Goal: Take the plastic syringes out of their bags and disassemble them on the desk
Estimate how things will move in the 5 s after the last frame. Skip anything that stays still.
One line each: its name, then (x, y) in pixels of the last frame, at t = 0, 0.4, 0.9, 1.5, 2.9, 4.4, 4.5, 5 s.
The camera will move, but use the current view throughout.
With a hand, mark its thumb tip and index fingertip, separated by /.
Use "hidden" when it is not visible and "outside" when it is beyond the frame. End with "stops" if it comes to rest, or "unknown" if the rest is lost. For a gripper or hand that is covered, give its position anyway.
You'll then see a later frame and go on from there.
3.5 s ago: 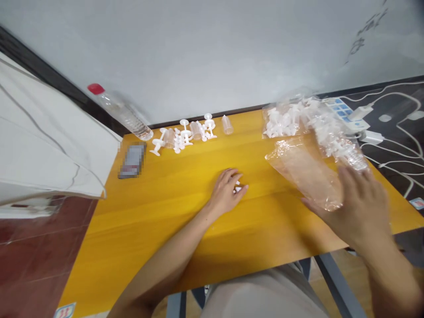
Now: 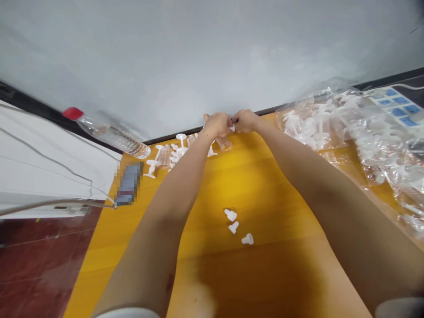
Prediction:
small white nozzle: (231, 215) (231, 215) (231, 215) (233, 215) (236, 216) (235, 142) (231, 139) hidden
small white nozzle: (248, 239) (248, 239) (248, 239) hidden (238, 136) hidden hidden hidden
small white nozzle: (233, 128) (232, 128) (226, 131) (227, 136) (227, 136) hidden hidden hidden
left hand: (229, 133)/(230, 131) (231, 137)/(230, 133) (224, 148)/(226, 131) (227, 219)/(234, 216) (230, 202)/(239, 194) (233, 143)/(237, 140) (228, 142)/(233, 134) (250, 166)/(251, 162)
right hand: (237, 131)/(233, 126) (235, 134)/(232, 127) (229, 138)/(227, 129) unknown

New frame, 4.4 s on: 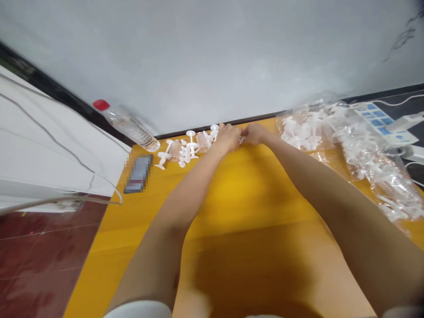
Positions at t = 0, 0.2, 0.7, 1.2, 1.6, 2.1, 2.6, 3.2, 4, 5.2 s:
clear plastic syringe bag: hidden hidden (294, 135) (297, 131) (287, 136) (226, 187) (236, 203) (247, 211) (254, 211) (268, 231)
clear syringe barrel: hidden hidden hidden hidden hidden (253, 199) (260, 209) (263, 214) (198, 213) (238, 187)
white syringe plunger with cap: hidden hidden hidden hidden (286, 123) (237, 190) (243, 206) (246, 213) (156, 226) (216, 194)
small white nozzle: hidden hidden hidden hidden hidden hidden hidden hidden (223, 209) (255, 180)
left hand: (238, 141)/(242, 138) (234, 140)/(239, 133) (253, 161)/(254, 157) unknown
right hand: (245, 143)/(245, 142) (242, 142)/(240, 138) (304, 120)/(310, 121) (299, 134)/(305, 141) (291, 134)/(293, 132) (240, 212)/(252, 181) (252, 213)/(248, 184) (254, 223)/(248, 187) (270, 225)/(259, 197) (253, 172)/(268, 189)

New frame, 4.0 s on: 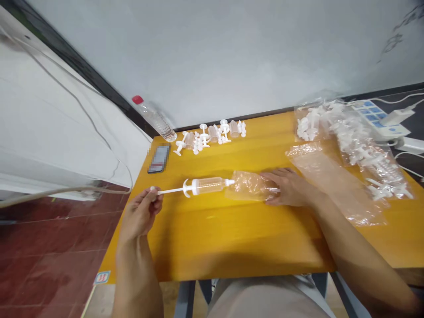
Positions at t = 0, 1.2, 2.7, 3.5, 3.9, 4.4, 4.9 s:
clear plastic syringe bag: (255, 185) (269, 199) stops
clear syringe barrel: (209, 185) (242, 163) (241, 162) (234, 159) (235, 159) (239, 148) (261, 137)
white syringe plunger with cap: (178, 189) (224, 169) (223, 168) (221, 166) (221, 166) (226, 159) (248, 141)
small white nozzle: (229, 183) (257, 157) (257, 156) hidden hidden (255, 120) (255, 120)
left hand: (162, 189)/(159, 195) (235, 172)/(231, 163) (233, 172)/(228, 163) (225, 161)/(224, 160) (225, 161)/(224, 161) (234, 159)/(228, 153) (241, 138)/(239, 138)
right hand: (268, 199)/(260, 176) (255, 150)/(267, 166) (257, 149)/(267, 164) unknown

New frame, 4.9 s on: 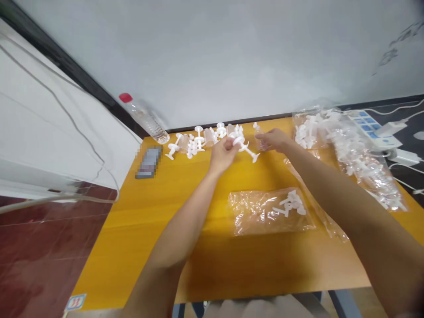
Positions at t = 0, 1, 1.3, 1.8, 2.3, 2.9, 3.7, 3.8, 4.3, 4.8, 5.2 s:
clear plastic syringe bag: (270, 212) (270, 212) (270, 212) (270, 212) (270, 212) (266, 217) (256, 201) (254, 202) (254, 205) (259, 205) (261, 197)
clear syringe barrel: (260, 144) (258, 127) stops
white syringe plunger with cap: (246, 148) (249, 127) (248, 130) stops
left hand: (240, 145)/(237, 145) (246, 122)/(245, 121) (245, 123)/(246, 122) (246, 118)/(246, 114) (241, 81)/(239, 77) (240, 225)/(240, 222) (230, 213)/(228, 208) (230, 211)/(222, 210) (232, 215)/(234, 203) (230, 212)/(233, 202) (233, 211)/(234, 198)
right hand: (255, 137)/(261, 142) (255, 122)/(258, 125) (256, 121)/(259, 126) (254, 122)/(257, 125) (261, 103)/(266, 109) (283, 221)/(282, 204) (284, 202)/(280, 191) (283, 201)/(280, 190) (281, 193)/(285, 185) (284, 186)/(285, 176) (287, 179)/(287, 168)

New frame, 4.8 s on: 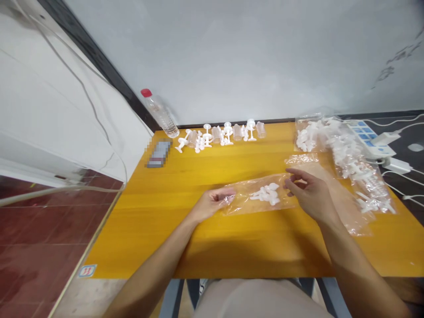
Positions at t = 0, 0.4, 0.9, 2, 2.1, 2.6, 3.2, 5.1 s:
clear plastic syringe bag: (260, 195) (262, 188) (269, 188) (323, 193) stops
left hand: (233, 200)/(235, 194) (235, 201)/(236, 190) (242, 206)/(242, 186) (247, 200)/(250, 189) (250, 204)/(251, 186) (226, 202)/(227, 193) (234, 202)/(237, 202) (229, 187)/(231, 181)
right hand: (283, 180)/(285, 173) (286, 173)/(287, 165) (295, 170)/(294, 162) unknown

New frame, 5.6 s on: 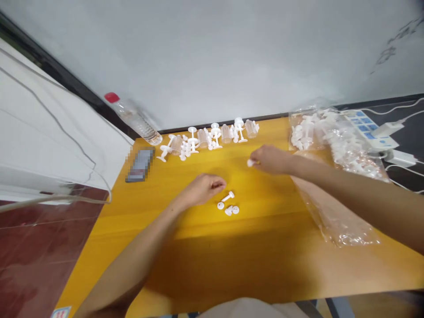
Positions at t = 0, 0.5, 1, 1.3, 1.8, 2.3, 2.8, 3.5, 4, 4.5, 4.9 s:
long white nozzle: (229, 196) (229, 196) (233, 200) (231, 200) (209, 203) (226, 191) hidden hidden hidden hidden hidden
white cone nozzle: (251, 163) (263, 130) (259, 131) (256, 131) hidden hidden hidden hidden hidden hidden hidden
small white nozzle: (236, 209) (236, 209) (236, 209) (236, 209) (234, 210) (271, 136) hidden hidden hidden hidden hidden
small white nozzle: (229, 211) (229, 211) (229, 211) (229, 211) (229, 211) (229, 211) (229, 211) (229, 211) (249, 161) (264, 130) (261, 135)
left hand: (225, 189)/(226, 190) (233, 192)/(232, 193) (230, 201)/(231, 201) (229, 202)/(230, 203) (208, 203)/(211, 206) (230, 190)/(228, 195) (267, 128)/(265, 123) (242, 207)/(248, 191) (248, 166)/(247, 151) (256, 178)/(257, 170) (257, 180)/(257, 170)
right hand: (256, 165)/(255, 166) (267, 138)/(267, 133) unknown

